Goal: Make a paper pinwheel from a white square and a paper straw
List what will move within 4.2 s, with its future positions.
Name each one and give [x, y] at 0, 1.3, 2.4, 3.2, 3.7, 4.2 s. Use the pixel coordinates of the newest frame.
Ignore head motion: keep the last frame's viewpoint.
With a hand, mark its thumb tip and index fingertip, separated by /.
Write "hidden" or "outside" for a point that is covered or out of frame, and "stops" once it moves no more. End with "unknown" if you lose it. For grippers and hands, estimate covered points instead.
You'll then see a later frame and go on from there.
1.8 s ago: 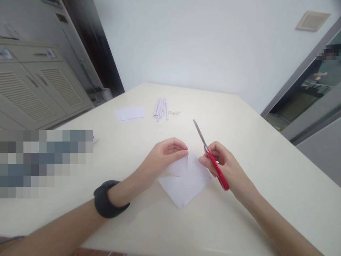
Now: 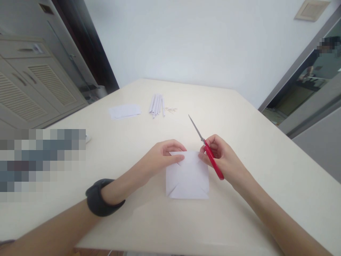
white paper square with diagonal cuts: [188, 174] [189, 186] [191, 182] [187, 174] [185, 171] [184, 169]
red-handled scissors: [207, 147] [219, 137] [215, 138] [201, 146] [202, 149] [204, 149]
left hand: [186, 155]/[187, 152] [188, 163]/[191, 159] [187, 161]/[189, 159] [181, 156]/[187, 153] [181, 152]/[187, 150] [180, 153]/[191, 150]
right hand: [200, 153]/[207, 151] [204, 151]/[210, 147] [205, 151]/[210, 148] [206, 151]/[205, 147] [205, 152]/[202, 152] [200, 153]/[202, 156]

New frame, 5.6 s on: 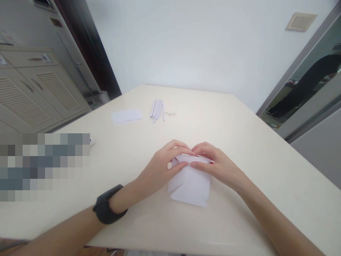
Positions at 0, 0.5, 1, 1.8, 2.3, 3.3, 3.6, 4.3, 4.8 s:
white paper square with diagonal cuts: [190, 179] [190, 183] [191, 175] [191, 175] [191, 174] [183, 151] [180, 148] [177, 147] [176, 146]
left hand: [185, 161]/[196, 157] [187, 168]/[197, 159] [184, 156]/[183, 154] [186, 154]/[184, 159] [183, 151]/[183, 160] [182, 151]/[183, 148] [179, 148]/[180, 145] [179, 147]/[180, 142] [177, 146]/[178, 141]
right hand: [193, 163]/[193, 160] [191, 177]/[189, 171] [194, 168]/[192, 167] [194, 168]/[194, 169] [194, 168]/[193, 168] [198, 150]/[195, 153] [189, 164]/[191, 175] [194, 156]/[198, 165] [198, 155]/[195, 160]

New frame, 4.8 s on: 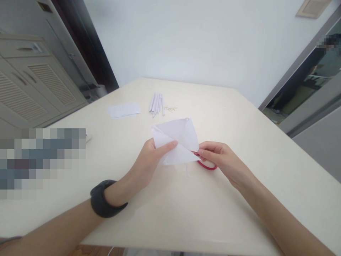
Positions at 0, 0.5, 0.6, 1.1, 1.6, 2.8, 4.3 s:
white paper square with diagonal cuts: [177, 142] [176, 142] [176, 141] [175, 142] [174, 140] [172, 137] [201, 140]
left hand: [178, 142]/[179, 137] [176, 141]/[178, 135] [175, 141]/[178, 135] [176, 140]/[178, 134] [176, 142]/[172, 140] [173, 139]/[173, 132] [188, 157]/[187, 161]
right hand: [200, 152]/[197, 157] [201, 149]/[198, 153] [200, 149]/[198, 154] [198, 151]/[198, 159] [198, 147]/[202, 161] [200, 148]/[199, 156] [207, 143]/[203, 144]

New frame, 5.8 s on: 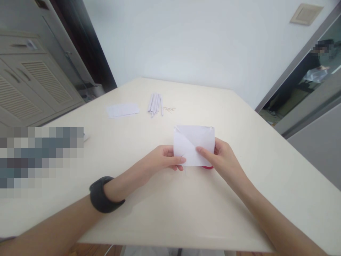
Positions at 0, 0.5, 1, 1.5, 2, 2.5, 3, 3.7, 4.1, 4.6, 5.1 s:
white paper square with diagonal cuts: [194, 146] [195, 146] [199, 142] [197, 145] [191, 151] [191, 151] [187, 152] [187, 155] stops
left hand: [188, 159]/[189, 161] [186, 161]/[190, 160] [185, 157]/[186, 155] [182, 148]/[183, 148] [173, 135]/[178, 137] [172, 131]/[181, 133] [186, 150]/[190, 138] [187, 154]/[188, 142] [187, 155]/[186, 144] stops
right hand: [200, 147]/[201, 151] [201, 148]/[199, 150] [205, 144]/[201, 144] [202, 146]/[198, 146] [197, 152]/[193, 151] [196, 152]/[193, 151] [193, 153]/[190, 152] [199, 149]/[197, 147] [202, 148]/[201, 144] [205, 142]/[203, 144] [206, 142]/[204, 144]

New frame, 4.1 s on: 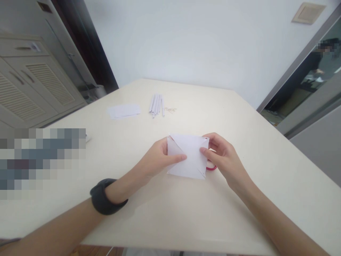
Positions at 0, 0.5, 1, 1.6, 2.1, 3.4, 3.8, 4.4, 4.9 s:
left hand: [188, 156]/[188, 145] [188, 154]/[187, 145] [188, 156]/[186, 146] [187, 155]/[186, 145] [186, 155]/[185, 146] [187, 155]/[186, 147] [186, 156]/[187, 148] [189, 157]/[186, 158] [189, 156]/[188, 154]
right hand: [203, 149]/[202, 146] [207, 143]/[204, 145] [207, 143]/[206, 145] [208, 142]/[206, 144] [202, 150]/[200, 150] [205, 155]/[195, 151] [203, 157]/[190, 150] [196, 159]/[189, 153] [198, 155]/[189, 154]

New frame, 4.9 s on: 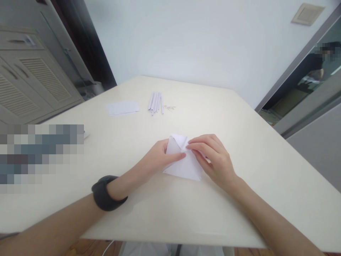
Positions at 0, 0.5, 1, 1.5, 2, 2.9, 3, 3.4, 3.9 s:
right hand: [197, 152]/[188, 151] [199, 148]/[195, 143] [198, 151]/[191, 149] [196, 153]/[190, 152] [196, 155]/[189, 154] [192, 154]/[193, 158] stops

